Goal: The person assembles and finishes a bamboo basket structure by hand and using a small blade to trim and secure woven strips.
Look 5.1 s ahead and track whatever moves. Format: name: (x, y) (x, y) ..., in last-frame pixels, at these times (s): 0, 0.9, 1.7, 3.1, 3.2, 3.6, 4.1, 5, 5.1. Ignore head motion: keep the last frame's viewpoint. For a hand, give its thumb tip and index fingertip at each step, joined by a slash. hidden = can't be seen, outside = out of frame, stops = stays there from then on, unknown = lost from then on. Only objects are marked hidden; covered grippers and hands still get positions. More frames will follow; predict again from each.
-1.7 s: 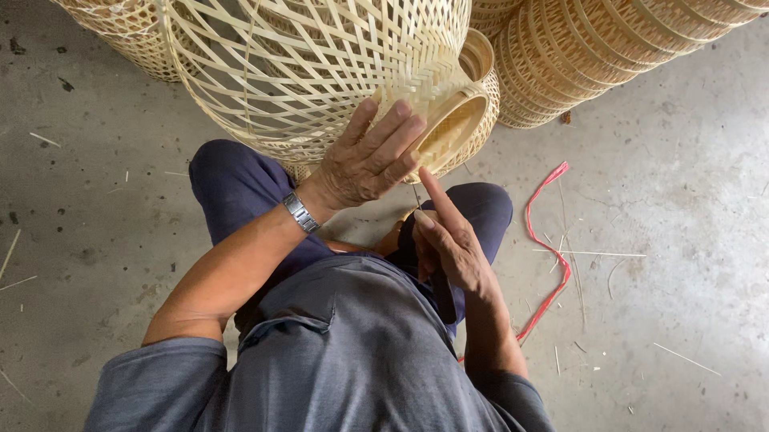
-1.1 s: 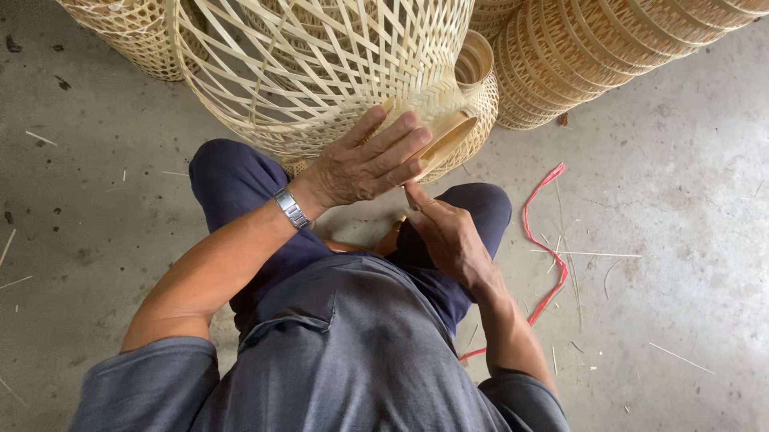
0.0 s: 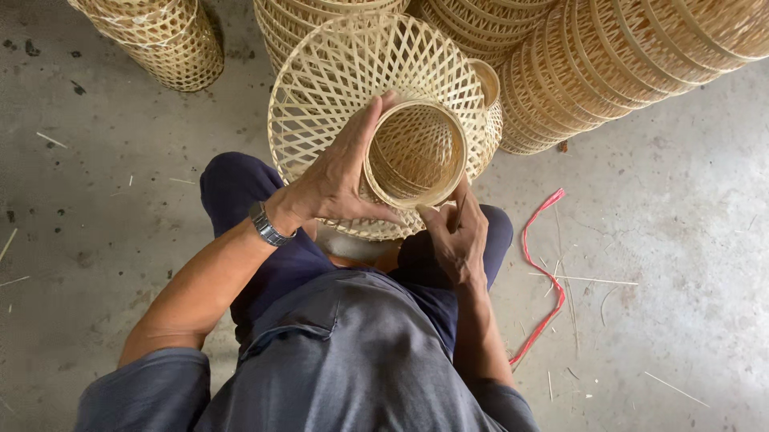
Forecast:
pale woven bamboo basket: (382, 126) (366, 131) (351, 93) (335, 73) (333, 71) (332, 73) (332, 73) (377, 104) (385, 103)
dark metal knife: (488, 256) (468, 250) (447, 185) (433, 227) (434, 226) (434, 226) (431, 226) (478, 216) (483, 215)
left hand: (399, 224)/(375, 106) (322, 126)/(241, 16) (371, 167)/(230, 37) (384, 191)/(267, 107) (384, 192)/(274, 108) (387, 191)/(279, 112) (389, 188)/(282, 115) (328, 157)/(256, 50) (322, 158)/(278, 64)
right hand: (424, 207)/(453, 160) (467, 200)/(454, 214) (437, 174)/(460, 134) (423, 157)/(451, 114) (425, 160)/(448, 118) (423, 155)/(442, 119) (424, 149)/(439, 115) (488, 167)/(481, 151) (490, 171)/(490, 151)

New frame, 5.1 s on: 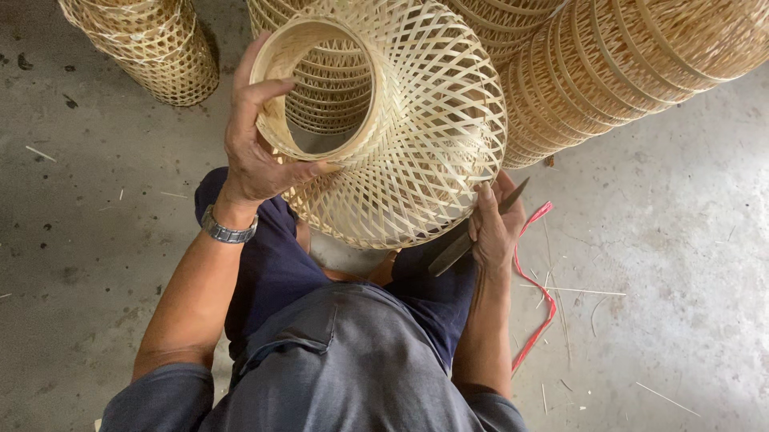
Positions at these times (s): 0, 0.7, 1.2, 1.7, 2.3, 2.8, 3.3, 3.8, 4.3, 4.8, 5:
pale woven bamboo basket: (384, 120) (407, 109) (384, 114) (382, 117) (380, 113) (362, 108) (361, 111) (363, 117) (390, 103) (388, 125) (398, 107)
dark metal knife: (478, 228) (473, 206) (459, 197) (482, 204) (457, 187) (473, 217) (488, 209) (494, 215) (486, 227) (476, 232) (493, 230)
left hand: (323, 173)/(283, 83) (372, 142)/(358, 138) (387, 136)/(362, 136) (387, 134)/(364, 134) (399, 157)/(372, 157) (393, 128)/(367, 134) (403, 122)/(373, 130) (401, 129)/(372, 132) (366, 113)/(343, 110) (345, 94)/(319, 112) (349, 97)/(312, 116)
right hand: (485, 185)/(485, 165) (462, 187)/(474, 175) (438, 184)/(454, 171) (450, 187)/(465, 174) (433, 162)/(439, 153) (430, 195)/(449, 148) (415, 180)/(423, 136) (430, 172)/(429, 140) (490, 178)/(491, 164) (460, 197)/(483, 172) (470, 194)/(499, 172)

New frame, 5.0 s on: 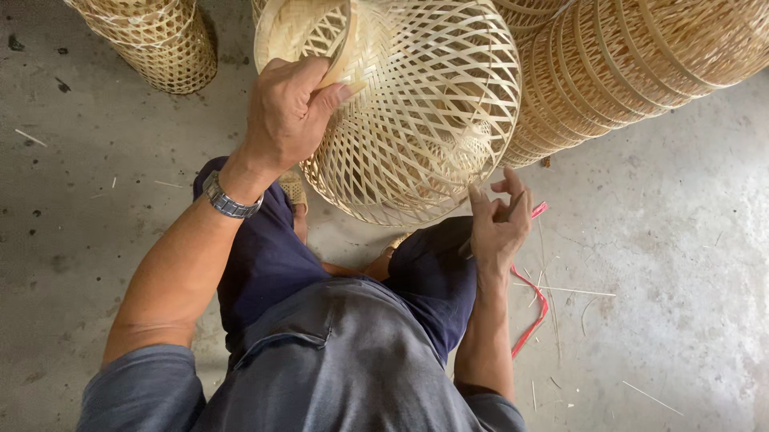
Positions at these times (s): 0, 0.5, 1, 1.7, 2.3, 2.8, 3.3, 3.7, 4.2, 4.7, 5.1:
pale woven bamboo basket: (402, 98) (406, 105) (422, 86) (396, 105) (423, 79) (425, 64) (397, 79) (386, 76) (374, 57) (360, 41) (360, 43)
dark metal knife: (493, 226) (465, 199) (490, 225) (463, 192) (482, 215) (463, 215) (468, 219) (484, 205) (475, 203) (442, 202) (444, 202)
left hand: (353, 86)/(315, 105) (369, 102)/(336, 112) (354, 120)/(321, 123) (363, 99)/(337, 108) (350, 89)/(330, 93) (333, 68)/(332, 59) (327, 89)/(311, 102) (319, 131)/(314, 124) (287, 130)/(286, 123) (302, 155)/(311, 146) (301, 158)/(309, 148)
right hand: (470, 189)/(500, 167) (430, 182)/(446, 162) (486, 184)/(495, 170) (429, 175)/(446, 158) (479, 176)/(481, 170) (455, 176)/(457, 170) (479, 169)/(462, 169) (485, 158)/(489, 146) (498, 160)/(497, 122) (470, 142)/(474, 100) (466, 142)/(467, 102)

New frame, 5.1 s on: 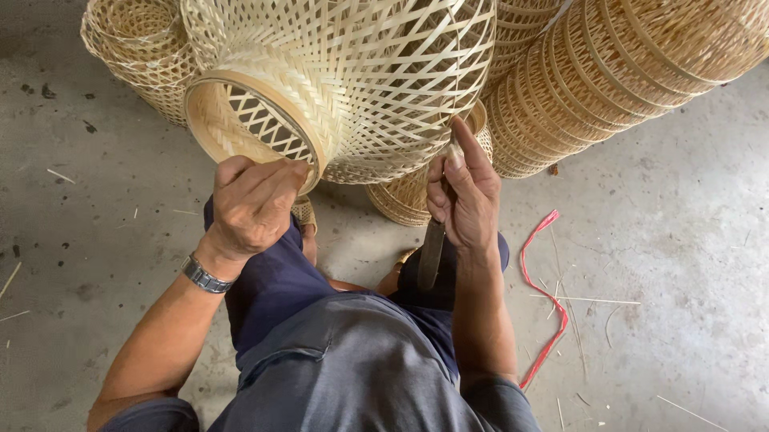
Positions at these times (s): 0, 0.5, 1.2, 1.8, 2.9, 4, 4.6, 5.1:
pale woven bamboo basket: (346, 74) (339, 85) (359, 108) (374, 113) hidden (101, 383) (103, 375) (148, 256)
dark metal knife: (439, 216) (447, 217) (492, 207) (482, 211) (430, 283) (421, 282) (422, 280) (426, 288)
left hand: (298, 182)/(303, 173) (280, 161)/(281, 151) (253, 130)/(248, 120) (280, 148)/(268, 142) unknown
right hand: (455, 157)/(455, 119) (440, 166)/(452, 124) (496, 151)/(499, 136) (473, 178)/(477, 150) (421, 234)/(406, 236) (395, 237)/(387, 246) (398, 241)/(390, 245) (403, 248)/(396, 253)

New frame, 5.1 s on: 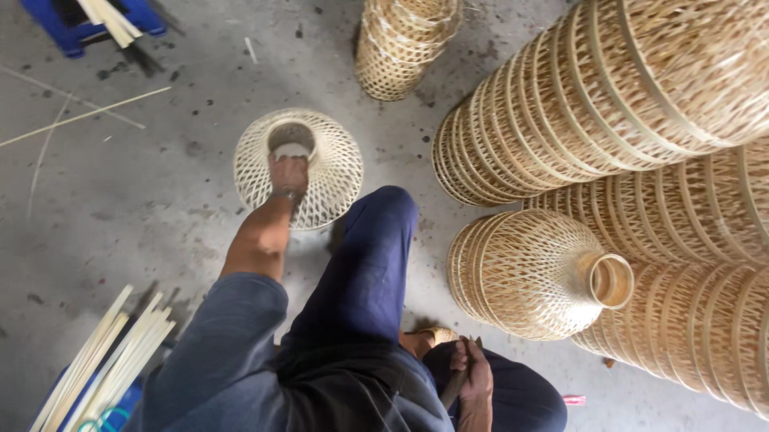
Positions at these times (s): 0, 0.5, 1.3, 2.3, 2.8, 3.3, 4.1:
pale woven bamboo basket: (298, 167) (380, 124) stops
golden woven bamboo basket: (709, 54) (709, 54) (709, 54) (709, 54) hidden hidden (529, 242)
dark metal knife: (461, 374) (457, 375) (511, 404) (516, 387) (512, 381) (564, 353) (547, 368)
left hand: (301, 163)/(305, 164) (370, 168)/(370, 148) (546, 206)/(553, 186) (673, 95)/(680, 76) unknown
right hand: (470, 325)/(459, 323) (478, 331)/(467, 322) (546, 389)/(535, 362) (547, 363)/(528, 341) (539, 358)/(527, 338) (597, 336)/(581, 308) (554, 335)/(546, 323)

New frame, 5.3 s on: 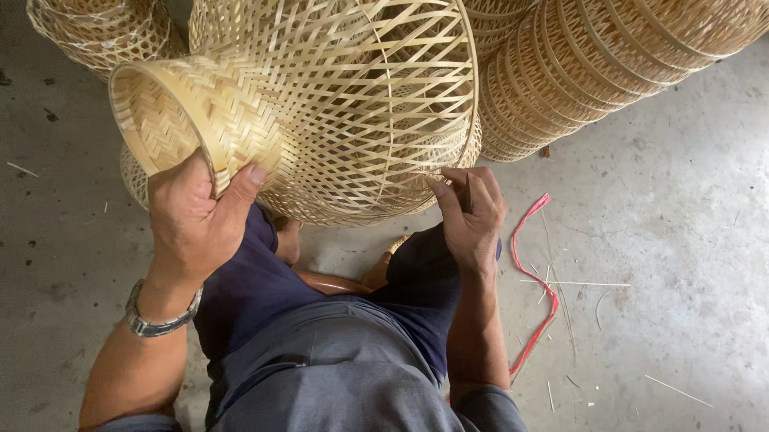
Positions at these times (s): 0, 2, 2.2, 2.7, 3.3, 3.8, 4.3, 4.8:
golden woven bamboo basket: (324, 106) (365, 114) (374, 123) (395, 141) (434, 83) (419, 99) (414, 106) (416, 108)
dark metal knife: (466, 198) (528, 156) (549, 107) (545, 79) (564, 106) (557, 141) (542, 153) (535, 159)
left hand: (260, 163)/(255, 148) (381, 35)/(374, 33) (416, 28)/(421, 41) (468, 72)/(491, 20) (315, 169)/(233, 129) (336, 182)/(333, 145) (336, 185)/(336, 139) (298, 167)/(326, 146)
right hand: (436, 182)/(445, 171) (475, 126)/(507, 85) (472, 100)/(533, 10) (473, 87)/outside (527, 81)/(557, 70) (533, 110)/(558, 109) (525, 127)/(543, 126) (524, 129)/(541, 130)

